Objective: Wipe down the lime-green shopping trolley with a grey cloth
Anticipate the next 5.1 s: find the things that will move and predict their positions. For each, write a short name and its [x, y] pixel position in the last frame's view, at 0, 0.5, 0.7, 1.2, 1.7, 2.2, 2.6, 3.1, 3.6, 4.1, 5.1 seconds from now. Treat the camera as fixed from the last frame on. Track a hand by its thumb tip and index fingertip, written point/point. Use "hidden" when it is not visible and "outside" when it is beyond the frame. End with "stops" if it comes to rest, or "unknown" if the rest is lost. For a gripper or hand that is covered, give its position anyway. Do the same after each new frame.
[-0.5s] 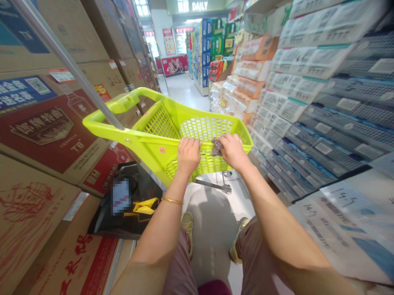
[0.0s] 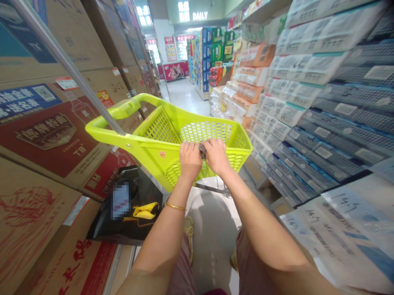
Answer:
lime-green shopping trolley: [179, 142] [178, 141] [179, 141] [179, 143] [180, 143] [180, 143] [181, 143] [183, 141] [184, 142] [191, 142] [188, 143]
grey cloth: [203, 150] [216, 150] [216, 150] [192, 149] [207, 151] [194, 149] [212, 151] [196, 148] [204, 151] [216, 147] [210, 150]
left hand: [199, 149]/[201, 149] [201, 148]/[201, 149] [190, 146]/[191, 145] [187, 147]/[189, 149] [191, 147]/[192, 150] [190, 148]/[193, 150] [193, 146]/[195, 149] [192, 147]/[195, 148] [193, 147]/[194, 144] [194, 144]/[196, 141] [189, 145]/[191, 144]
right hand: [208, 151]/[200, 145] [219, 151]/[212, 145] [219, 151]/[213, 146] [194, 150]/[187, 145] [212, 152]/[205, 146] [198, 150]/[191, 146] [216, 151]/[209, 144] [198, 149]/[193, 144] [210, 150]/[203, 145] [218, 147]/[213, 142] [210, 150]/[206, 145]

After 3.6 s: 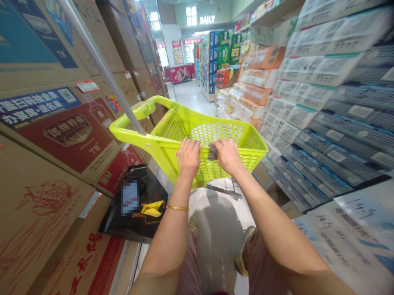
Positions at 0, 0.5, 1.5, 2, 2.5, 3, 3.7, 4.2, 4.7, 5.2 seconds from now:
grey cloth: [212, 152] [224, 148] [217, 150] [200, 148] [219, 151] [201, 148] [207, 151] [182, 145] [195, 149] [183, 146]
left hand: [201, 147]/[202, 144] [202, 144]/[204, 142] [198, 145]/[199, 144] [195, 145]/[199, 144] [197, 145]/[200, 145] [197, 145]/[199, 144] [178, 139]/[181, 140] [177, 140]/[180, 143] stops
right hand: [218, 151]/[211, 146] [226, 148]/[221, 143] [218, 150]/[214, 145] [203, 148]/[197, 142] [219, 151]/[215, 145] [205, 147]/[197, 143] [210, 150]/[204, 145] [183, 146]/[178, 139] [203, 151]/[195, 143] [185, 147]/[181, 141]

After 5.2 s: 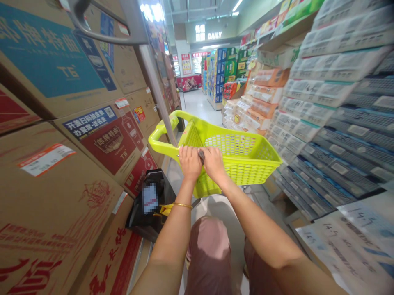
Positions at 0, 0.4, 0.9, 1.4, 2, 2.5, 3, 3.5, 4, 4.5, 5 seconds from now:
grey cloth: [201, 155] [213, 159] [202, 157] [203, 158] [191, 155] [204, 160] [194, 157] [209, 160] [209, 160] [211, 160] [215, 162]
left hand: [199, 151]/[199, 153] [200, 152]/[200, 153] [198, 154]/[198, 154] [192, 152]/[190, 154] [187, 153]/[190, 152] [190, 151]/[190, 153] [191, 152]/[191, 155] [200, 154]/[199, 157] [207, 156]/[205, 159] stops
right hand: [203, 156]/[199, 150] [220, 160]/[213, 153] [205, 157]/[200, 152] [206, 158]/[200, 150] [195, 159]/[190, 147] [210, 160]/[205, 153] [198, 157]/[193, 152] [215, 160]/[209, 156] [213, 161]/[208, 157] [214, 160]/[210, 158] [221, 162]/[215, 156]

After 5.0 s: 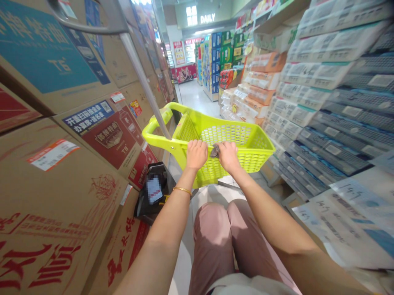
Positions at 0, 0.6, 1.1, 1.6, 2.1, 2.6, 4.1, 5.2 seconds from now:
lime-green shopping trolley: [207, 144] [208, 144] [208, 143] [207, 142] [208, 142] [207, 143] [216, 145] [212, 139]
grey cloth: [215, 151] [209, 150] [219, 146] [208, 149] [215, 150] [209, 146] [225, 154] [230, 150]
left hand: [208, 146]/[205, 149] [207, 146]/[205, 149] [206, 147]/[205, 149] [205, 148]/[204, 150] [208, 146]/[206, 150] [208, 146]/[206, 150] [210, 145]/[208, 149] [223, 144]/[222, 148]
right hand: [221, 151]/[215, 145] [213, 150]/[207, 144] [220, 145]/[219, 138] [210, 155]/[205, 142] [217, 151]/[215, 145] [213, 147]/[210, 141] [230, 152]/[229, 147] [233, 148]/[232, 144]

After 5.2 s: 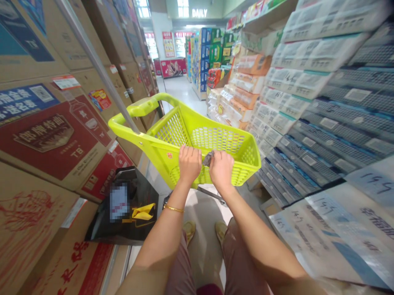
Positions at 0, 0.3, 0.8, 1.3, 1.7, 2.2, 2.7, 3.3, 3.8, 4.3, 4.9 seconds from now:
grey cloth: [208, 159] [199, 154] [215, 160] [200, 157] [218, 161] [200, 157] [216, 160] [208, 153] [222, 162] [208, 155] [214, 159]
left hand: [200, 153]/[200, 156] [198, 152]/[198, 155] [199, 151]/[199, 155] [198, 153]/[197, 156] [200, 152]/[198, 155] [198, 153]/[197, 155] [202, 153]/[202, 153] [205, 153]/[205, 155] [208, 153]/[205, 155] [207, 154]/[207, 156] [210, 155]/[209, 157]
right hand: [212, 157]/[211, 152] [201, 154]/[200, 149] [220, 159]/[219, 153] [203, 157]/[202, 151] [223, 160]/[222, 153] [202, 158]/[201, 151] [222, 159]/[220, 153] [210, 154]/[209, 149] [228, 161]/[226, 155] [210, 157]/[209, 149] [218, 158]/[217, 151]

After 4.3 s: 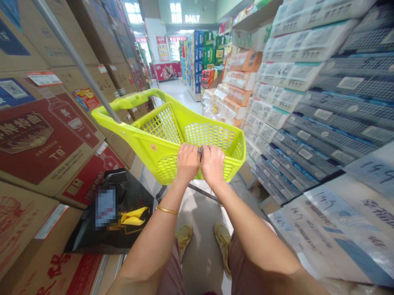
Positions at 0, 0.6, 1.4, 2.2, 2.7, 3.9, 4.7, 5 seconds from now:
grey cloth: [201, 152] [206, 156] [215, 158] [201, 158] [206, 155] [207, 162] [200, 166] [194, 172]
left hand: [199, 152]/[199, 154] [202, 152]/[201, 154] [199, 150]/[199, 152] [200, 154]/[198, 157] [205, 156]/[205, 158] [201, 155]/[201, 157] [195, 161]/[199, 159] [191, 162]/[193, 166]
right hand: [202, 154]/[201, 147] [211, 155]/[210, 148] [222, 157]/[220, 151] [205, 159]/[204, 153] [209, 156]/[208, 153] [210, 161]/[206, 155] [203, 166]/[200, 160] [197, 171]/[192, 163]

